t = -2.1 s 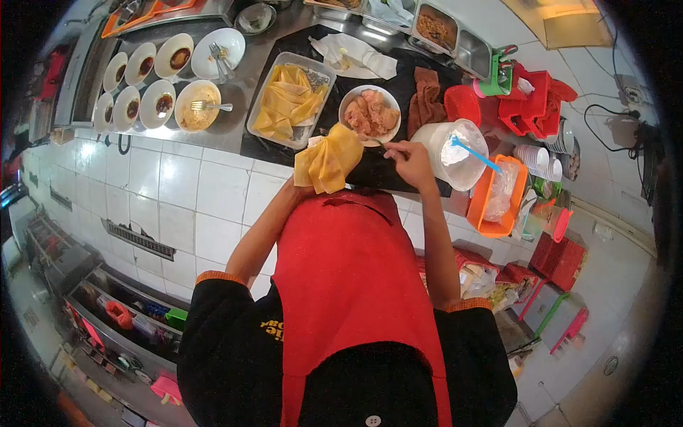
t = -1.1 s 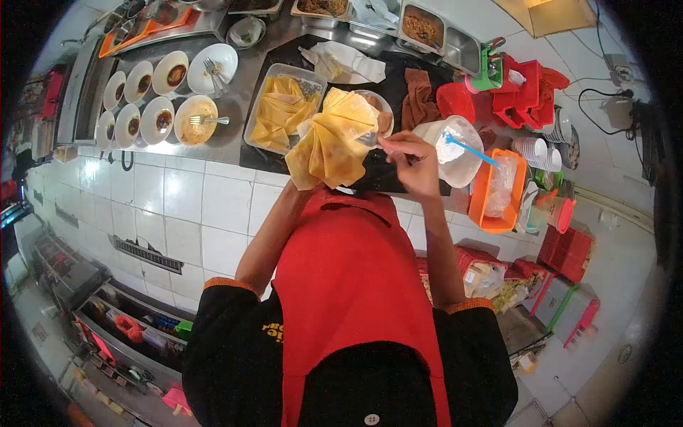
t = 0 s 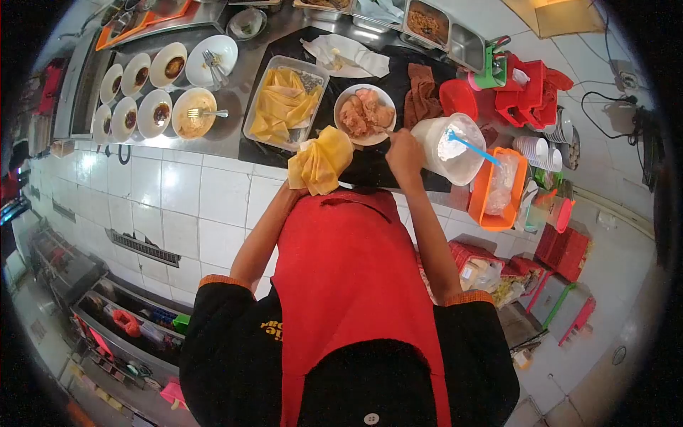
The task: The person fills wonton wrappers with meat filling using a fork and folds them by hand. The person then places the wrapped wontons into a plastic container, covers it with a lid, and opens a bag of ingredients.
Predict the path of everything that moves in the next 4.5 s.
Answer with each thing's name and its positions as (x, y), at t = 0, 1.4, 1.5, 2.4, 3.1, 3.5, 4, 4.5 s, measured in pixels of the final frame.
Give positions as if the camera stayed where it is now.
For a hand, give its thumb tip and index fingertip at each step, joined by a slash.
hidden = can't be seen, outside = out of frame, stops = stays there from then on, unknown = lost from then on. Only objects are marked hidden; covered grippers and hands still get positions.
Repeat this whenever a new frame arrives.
metal fork: (384, 133) (368, 124) (383, 127) (392, 126) (375, 135) (374, 134) (377, 140) (376, 135)
stack of yellow wonton wrappers: (326, 157) (332, 136) (326, 130) (324, 123) (305, 141) (293, 140) (300, 143) (309, 142)
left hand: (328, 161)/(332, 146) (340, 149)/(343, 127) (326, 141)/(333, 121) (299, 128)/(321, 112) (297, 146)/(304, 125) (264, 144)/(283, 129) (288, 150)/(298, 130) (293, 142)/(306, 127)
right hand: (394, 142)/(391, 136) (386, 135)/(379, 126) (397, 138)/(390, 130) (405, 143)/(400, 130) (383, 141)/(377, 133) (390, 142)/(383, 134) stops

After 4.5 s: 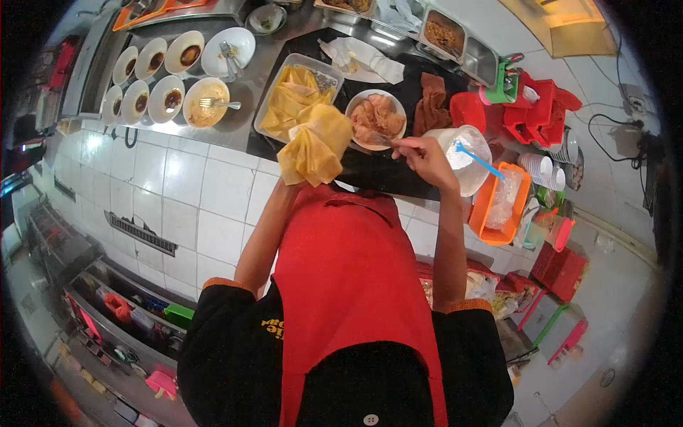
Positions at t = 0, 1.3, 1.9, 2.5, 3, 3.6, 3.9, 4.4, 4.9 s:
metal fork: (386, 140) (388, 136) (373, 128) (386, 146) (383, 148) (381, 133) (395, 134) (388, 134) (417, 129)
stack of yellow wonton wrappers: (319, 141) (345, 130) (358, 118) (308, 147) (314, 148) (346, 138) (342, 130) stops
left hand: (303, 140)/(318, 126) (334, 137)/(343, 118) (343, 116)/(364, 109) (309, 155)/(310, 136) (326, 160)/(325, 140) (337, 139)/(352, 124) (333, 138)/(342, 120) (340, 145)/(337, 126) (311, 132)/(338, 117)
right hand: (403, 151)/(392, 144) (404, 146)/(393, 136) (386, 138)/(395, 126) (399, 150)/(395, 145) (397, 153)/(392, 148) (394, 141)/(389, 132) (416, 147)/(406, 138) (406, 142)/(393, 131) (421, 151)/(416, 143)

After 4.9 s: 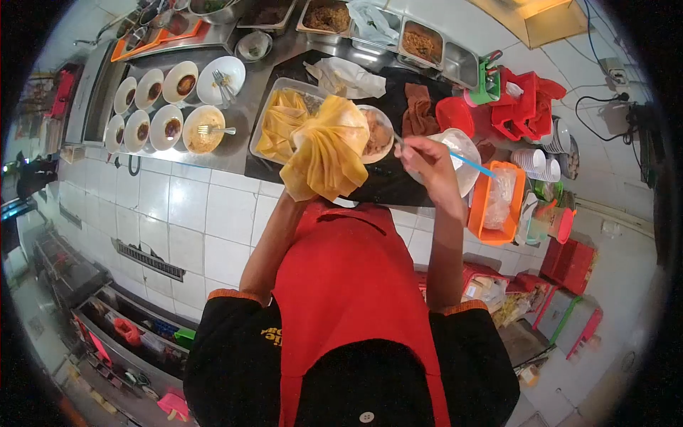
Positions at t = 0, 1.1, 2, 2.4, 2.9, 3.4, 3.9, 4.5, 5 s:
metal fork: (396, 137) (293, 140) (372, 152) (368, 152) (367, 153) (370, 147) (382, 149) (388, 147) (387, 134)
stack of yellow wonton wrappers: (331, 144) (270, 161) (320, 174) (334, 173) (333, 172) (345, 160) (343, 145) stops
bunch of folded yellow wontons: hidden (278, 135) (282, 121) stops
left hand: (298, 149)/(323, 134) (236, 151)/(260, 129) (310, 166)/(319, 159) (329, 162)/(335, 157) (329, 163)/(335, 158) (336, 152)/(347, 144) (338, 146)/(341, 136) stops
right hand: (402, 157)/(397, 149) (278, 161)/(286, 135) (380, 159)/(379, 154) (378, 161)/(373, 157) (378, 160)/(373, 155) (382, 158)/(378, 149) (402, 166)/(392, 156) (409, 161)/(398, 150) (419, 145)/(400, 135)

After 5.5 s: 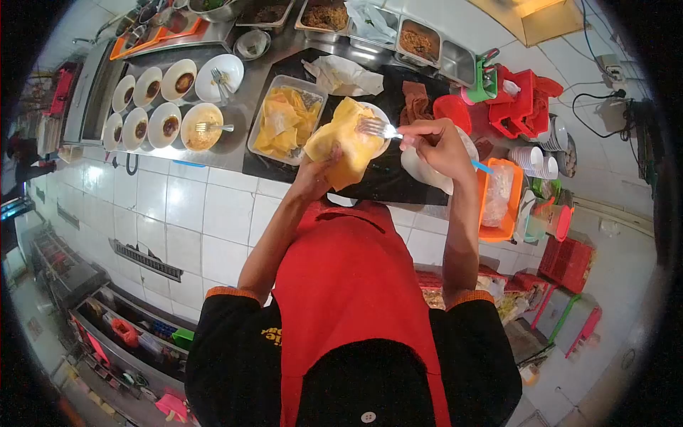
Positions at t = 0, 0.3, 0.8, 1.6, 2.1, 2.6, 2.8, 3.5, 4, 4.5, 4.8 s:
metal fork: (384, 130) (380, 129) (386, 130) (377, 151) (372, 150) (366, 147) (376, 139) (371, 146) (361, 141) (377, 150) (374, 149)
stack of yellow wonton wrappers: (346, 141) (342, 134) (348, 142) (319, 174) (328, 170) (337, 159) (335, 149) (337, 146) (346, 149) (325, 168) (326, 167)
left hand: (336, 145)/(339, 129) (329, 136)/(336, 124) (337, 132)/(344, 128) (308, 163)/(325, 158) (318, 161)/(329, 153) (324, 151)/(340, 144) (320, 140)/(339, 131) (311, 134)/(335, 128) (335, 140)/(346, 136) (308, 156)/(330, 155) (310, 153)/(330, 153)
right hand: (410, 138)/(397, 131) (397, 144)/(384, 134) (390, 149)/(391, 137) (385, 157)/(382, 152) (383, 157)/(379, 151) (384, 155)/(376, 145) (392, 151)/(386, 141) (387, 154)/(376, 144) (360, 155)/(370, 145) (385, 153)/(385, 152) (383, 155)/(383, 154)

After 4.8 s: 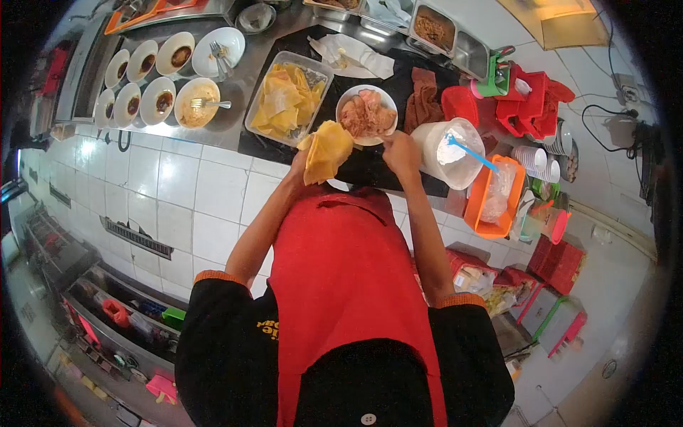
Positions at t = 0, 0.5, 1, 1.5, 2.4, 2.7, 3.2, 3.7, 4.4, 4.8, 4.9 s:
metal fork: (379, 136) (373, 141) (376, 129) (379, 128) (344, 164) (373, 134) (377, 134) (373, 141) (424, 145) stops
stack of yellow wonton wrappers: (327, 151) (321, 149) (333, 134) (335, 132) (329, 146) (321, 165) (333, 155) (343, 158) (375, 150) (387, 150) (382, 150)
left hand: (310, 135)/(331, 136) (306, 135)/(325, 137) (313, 122)/(338, 116) (316, 127)/(334, 122) (314, 136)/(335, 133) (309, 151)/(328, 151) (319, 138)/(339, 142) (327, 141)/(349, 140) (354, 147)/(365, 142) (364, 137)/(381, 129) (357, 136)/(378, 128)
right hand: (388, 142)/(387, 141) (385, 151)/(381, 144) (390, 142)/(385, 133) (393, 141)/(380, 129) (345, 171)/(339, 157) (381, 139)/(378, 133) (380, 139)/(375, 133) (390, 152)/(384, 144) (446, 155)/(436, 149) stops

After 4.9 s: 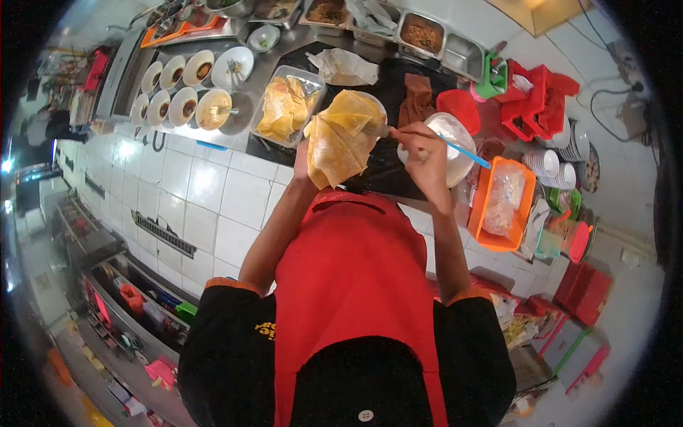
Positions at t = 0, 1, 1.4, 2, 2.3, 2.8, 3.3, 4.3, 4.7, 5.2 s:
metal fork: (384, 131) (363, 129) (360, 140) (350, 140) (356, 135) (349, 131) (357, 127) (360, 136) (358, 139) (346, 130)
stack of yellow wonton wrappers: (343, 138) (315, 165) (323, 159) (319, 159) (317, 144) (319, 145) (313, 138) (323, 159) (320, 159) (319, 142)
left hand: (316, 125)/(340, 119) (302, 152)/(320, 152) (312, 146)/(328, 144) (304, 149)/(322, 145) (296, 138)/(318, 130) (304, 146)/(322, 141) (297, 132)/(318, 124) (309, 143)/(326, 144) (308, 145)/(326, 144) (306, 129)/(326, 127)
right hand: (408, 143)/(393, 132) (374, 140)/(370, 135) (371, 148)/(372, 148) (369, 155)/(359, 145) (378, 146)/(368, 137) (373, 143)/(360, 137) (375, 142)/(367, 129) (371, 144)/(365, 140) (375, 143)/(371, 139) (364, 139)/(353, 129)

